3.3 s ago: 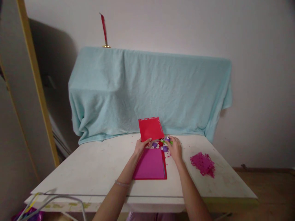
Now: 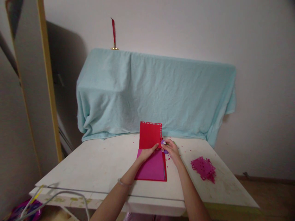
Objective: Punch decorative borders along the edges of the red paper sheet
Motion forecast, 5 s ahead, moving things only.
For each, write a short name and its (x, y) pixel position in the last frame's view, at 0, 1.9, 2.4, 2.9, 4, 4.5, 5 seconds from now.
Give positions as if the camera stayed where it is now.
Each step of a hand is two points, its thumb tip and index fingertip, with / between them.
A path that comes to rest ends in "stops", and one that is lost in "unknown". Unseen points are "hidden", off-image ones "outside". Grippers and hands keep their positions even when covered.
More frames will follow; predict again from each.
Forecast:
small purple craft punch: (164, 143) (162, 144) (162, 144) (162, 144) (164, 145) (164, 144) (171, 142)
right hand: (163, 145)/(164, 142) (163, 146)/(162, 142) (162, 146)/(162, 142) (163, 145)/(162, 142) (161, 145)/(162, 144) (161, 144)/(162, 142) (174, 139)/(171, 140)

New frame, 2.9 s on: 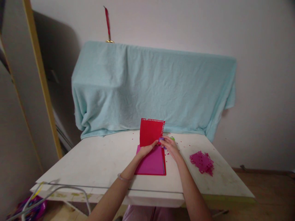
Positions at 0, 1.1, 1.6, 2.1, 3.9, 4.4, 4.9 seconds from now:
small purple craft punch: (161, 140) (163, 140) (163, 140) (170, 138) (168, 140) stops
right hand: (162, 141)/(162, 138) (160, 140)/(161, 139) (160, 140)/(161, 138) (173, 134)/(170, 136) (169, 135)/(169, 140) stops

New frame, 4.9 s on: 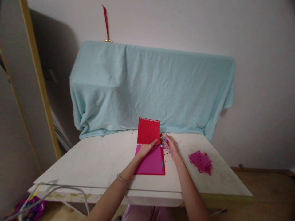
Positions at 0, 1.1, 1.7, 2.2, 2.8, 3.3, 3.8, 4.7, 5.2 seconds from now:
right hand: (167, 135)/(167, 140) (163, 137)/(162, 139) (163, 137)/(162, 139) (164, 136)/(163, 140) (163, 137)/(162, 139) (162, 138)/(161, 140) (160, 139)/(160, 142) (158, 141)/(159, 143) (158, 141)/(159, 143)

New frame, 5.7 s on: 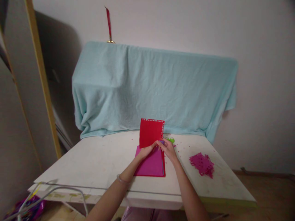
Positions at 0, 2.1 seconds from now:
right hand: (159, 142)/(159, 145) (170, 135)/(165, 141)

